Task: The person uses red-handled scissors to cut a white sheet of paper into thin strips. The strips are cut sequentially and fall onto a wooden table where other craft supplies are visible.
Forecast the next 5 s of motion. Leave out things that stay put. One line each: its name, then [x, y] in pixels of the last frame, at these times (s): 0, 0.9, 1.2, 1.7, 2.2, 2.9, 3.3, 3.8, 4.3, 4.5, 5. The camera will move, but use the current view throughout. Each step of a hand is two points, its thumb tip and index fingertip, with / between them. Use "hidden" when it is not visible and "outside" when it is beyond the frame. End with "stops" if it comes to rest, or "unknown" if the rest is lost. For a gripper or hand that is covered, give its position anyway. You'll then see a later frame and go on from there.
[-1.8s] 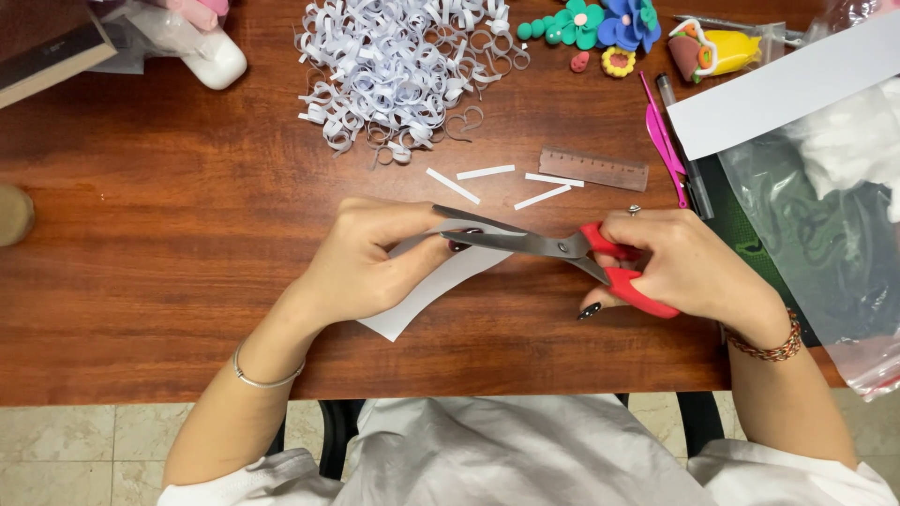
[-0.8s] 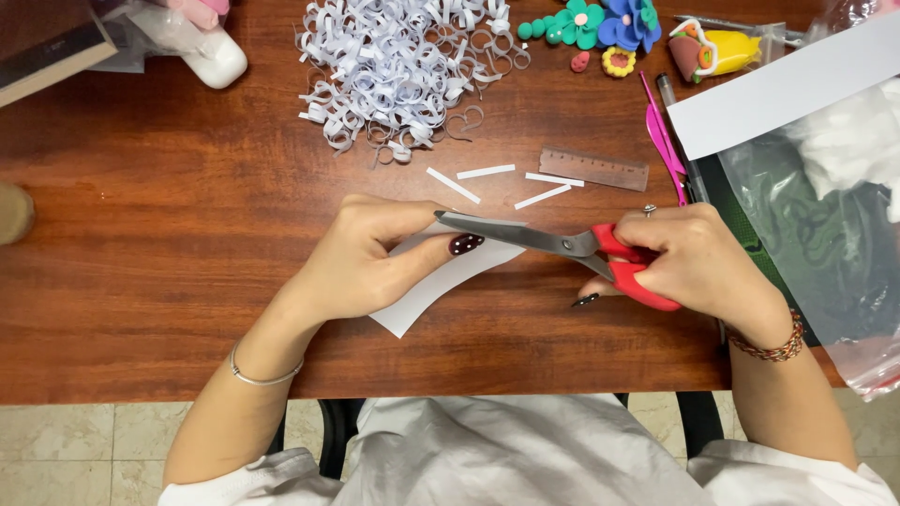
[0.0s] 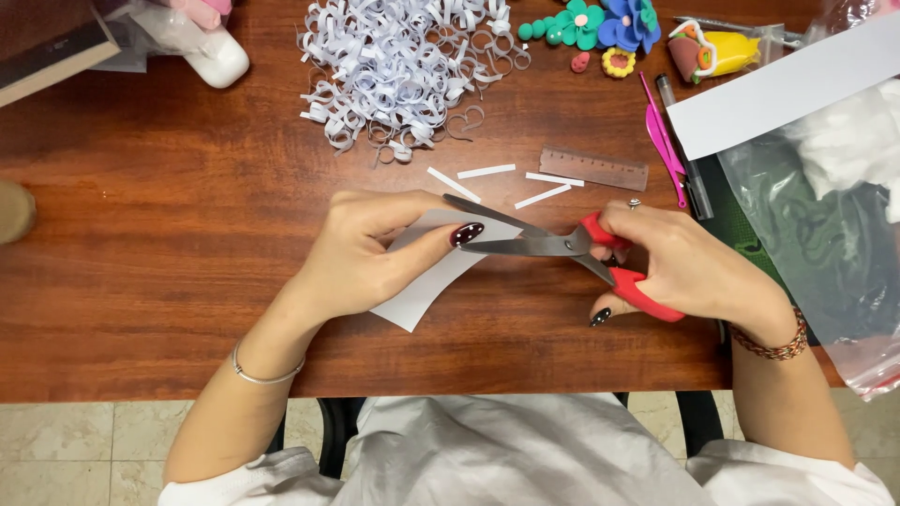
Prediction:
left hand: [457, 226]/[468, 220] [463, 237]/[476, 231] [453, 239]/[480, 228] [453, 235]/[475, 232] [446, 234]/[479, 227] [454, 229]/[469, 222] [461, 234]/[469, 239] [458, 235]/[476, 231] [452, 236]/[472, 242] [453, 234]/[442, 259] [452, 237]/[428, 266]
right hand: [588, 316]/[612, 256] [580, 306]/[628, 262] [582, 304]/[644, 261] [580, 294]/[660, 255] [588, 284]/[669, 258] [593, 317]/[619, 254] [586, 320]/[612, 259] [584, 306]/[638, 264] [585, 295]/[662, 257] [585, 291]/[666, 257] [585, 284]/[669, 258]

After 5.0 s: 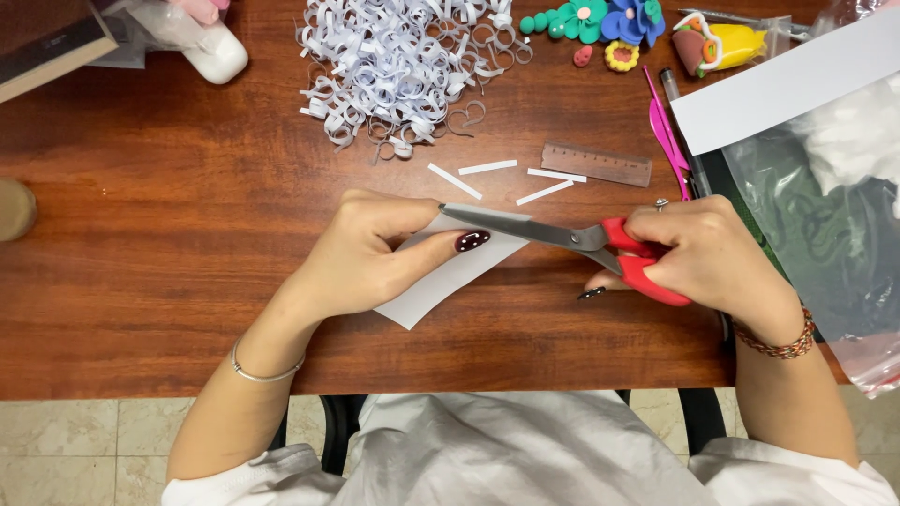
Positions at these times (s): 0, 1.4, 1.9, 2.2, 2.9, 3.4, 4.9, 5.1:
red-handled scissors: [577, 239] [568, 247] [569, 243] [572, 242] [577, 238] [587, 230] [557, 239] [560, 239]
left hand: [454, 233]/[429, 262] [465, 234]/[478, 233] [452, 235]/[482, 229] [448, 231]/[429, 259] [450, 230]/[427, 262] [456, 228]/[473, 217] [456, 235]/[483, 224] [454, 234]/[479, 231]
right hand: [588, 281]/[673, 255] [589, 313]/[633, 262] [587, 300]/[657, 258] [585, 292]/[666, 255] [587, 278]/[672, 256] [602, 302]/[648, 251] [574, 301]/[648, 255] [575, 292]/[655, 253]

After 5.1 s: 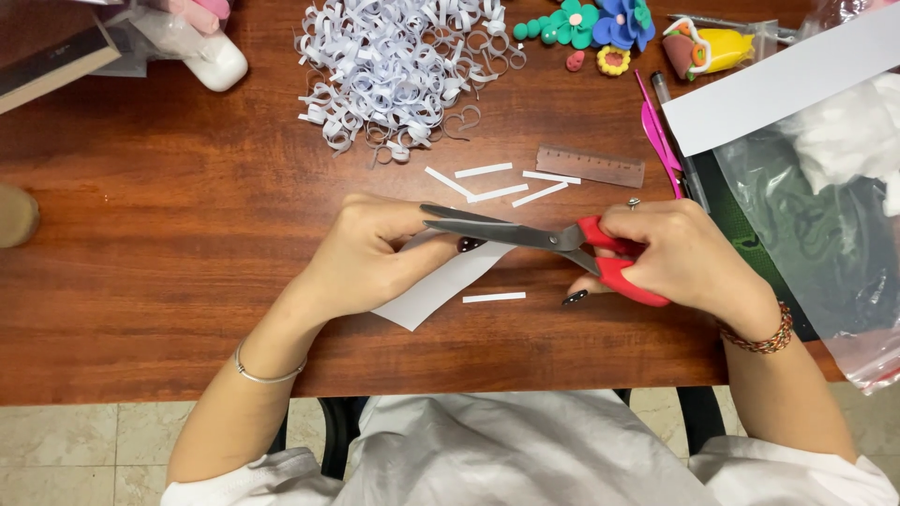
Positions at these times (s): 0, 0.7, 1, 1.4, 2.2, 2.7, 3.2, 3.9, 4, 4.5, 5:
red-handled scissors: [554, 239] [555, 238] [591, 192] [813, 159] outside outside outside [802, 163] [785, 166] [741, 148] [748, 146]
white paper sheet: [433, 278] [433, 279] [488, 260] [657, 208] [813, 166] [788, 173] [736, 181] [645, 196] [636, 189] [560, 210] [503, 162]
thin white paper strip: [449, 181] [449, 181] [449, 181] [449, 181] [449, 181] [474, 199] stops
thin white paper strip: [551, 177] [551, 177] [551, 177] [551, 177] [557, 192] [532, 220] hidden hidden hidden hidden hidden
left hand: [450, 235]/[474, 231] [458, 235]/[475, 230] [492, 208]/[504, 193] [496, 296]/[483, 168] [505, 259]/[569, 218] [508, 294]/[486, 220] [526, 290]/[540, 245] [523, 261]/[556, 230] [553, 293]/[568, 246] [477, 223]/[486, 214] [434, 192]/[442, 181]
right hand: [570, 291]/[648, 252] [570, 283]/[653, 252] [567, 287]/[575, 256] [683, 199]/[681, 168] [855, 155]/[878, 106] [827, 170]/[836, 133] [779, 177]/[777, 120] [679, 188]/[687, 162] [667, 191]/[675, 178] [638, 176]/[654, 179] [640, 170]/[651, 173]

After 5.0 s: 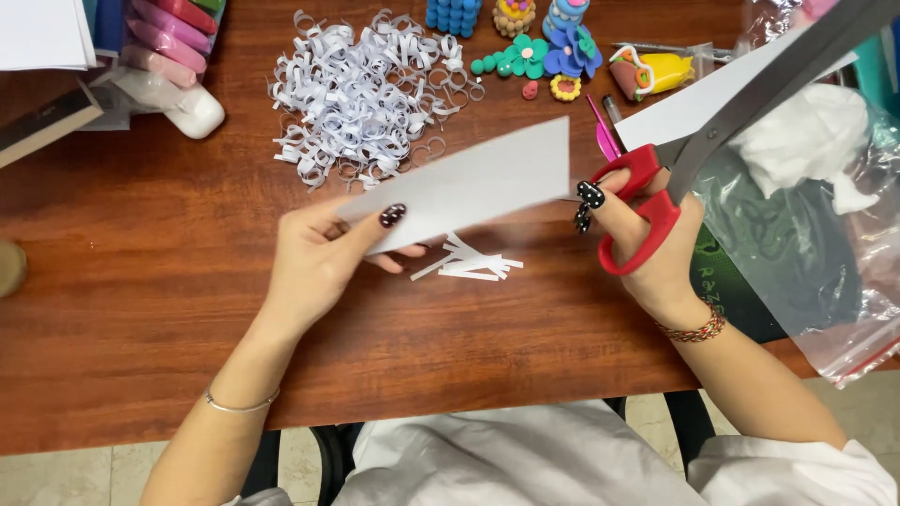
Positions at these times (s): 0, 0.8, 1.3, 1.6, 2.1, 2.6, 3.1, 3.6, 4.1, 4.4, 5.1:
red-handled scissors: [688, 157] [558, 197] [558, 197] [558, 192] [558, 187] [558, 188] [557, 215] [555, 220] [554, 217] [554, 218] [554, 206]
white paper sheet: [461, 187] [415, 152] [419, 154] [418, 154] [420, 156] [420, 163] [401, 153] [420, 164] stops
left hand: [397, 218]/[406, 208] [335, 190]/[351, 196] [342, 195]/[357, 201] [340, 196]/[358, 201] [341, 200]/[359, 208] [342, 204]/[360, 209] [327, 202]/[345, 207] [341, 207]/[360, 206] stops
right hand: [593, 186]/[605, 187] [534, 268]/[551, 223] [533, 267]/[550, 226] [535, 262]/[558, 234] [539, 248]/[567, 241] [543, 238]/[575, 250] [528, 293]/[551, 237] [531, 299]/[549, 240] [530, 294]/[552, 239] [527, 292]/[550, 238] [526, 275]/[556, 247]

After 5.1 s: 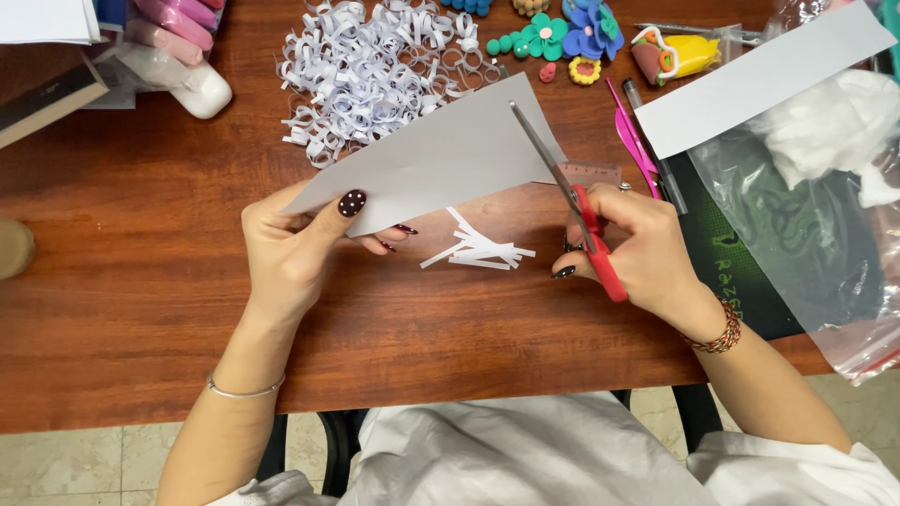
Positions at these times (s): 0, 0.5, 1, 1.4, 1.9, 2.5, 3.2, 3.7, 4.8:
red-handled scissors: [571, 197] [570, 187] [578, 197] [565, 219] [564, 208] [570, 195] [568, 196] [567, 185] [554, 205]
white paper sheet: [436, 155] [436, 156] [418, 153] [420, 153] [342, 93] [412, 126] [438, 151] [438, 151] [394, 142]
left hand: [357, 197]/[376, 196] [357, 200]/[376, 196] [344, 197]/[363, 193] [346, 198]/[366, 197] [295, 169]/[315, 173] [348, 186]/[363, 190] [369, 200]/[383, 193] [369, 203]/[382, 194] [337, 193]/[357, 194]
right hand: [540, 268]/[571, 239] [549, 237]/[589, 242] [546, 290]/[569, 240] [540, 296]/[562, 232] [572, 263]/[574, 248] [561, 266]/[578, 226] [552, 270]/[579, 230] [551, 262]/[596, 242] [537, 284]/[557, 239]

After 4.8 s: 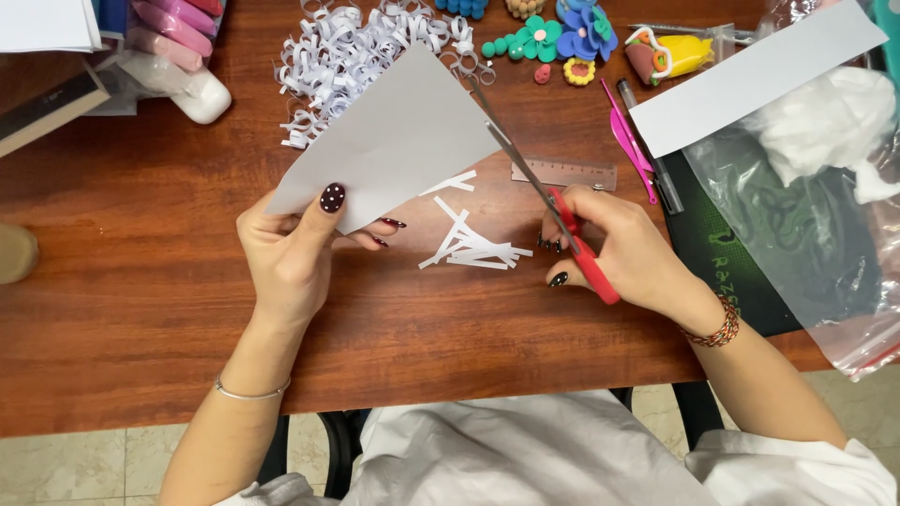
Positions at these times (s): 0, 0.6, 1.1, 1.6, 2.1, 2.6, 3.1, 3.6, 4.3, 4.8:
white paper sheet: [391, 143] [415, 152] [425, 159] [424, 158] [425, 158] [435, 167] [445, 176] [405, 161] [417, 165] [418, 165]
left hand: [335, 194]/[355, 195] [355, 199]/[375, 206] [363, 198]/[381, 207] [362, 198]/[383, 208] [362, 199]/[382, 206] [373, 204]/[389, 210] [380, 207]/[395, 213] [348, 198]/[369, 205] [364, 202]/[381, 208] [365, 201]/[382, 208]
right hand: [534, 282]/[553, 238] [530, 283]/[561, 230] [532, 279]/[560, 227] [534, 268]/[565, 235] [544, 245]/[568, 237] [543, 247]/[568, 238] [542, 248]/[571, 241] [532, 269]/[558, 248] [531, 280]/[564, 227] [530, 279]/[565, 233]

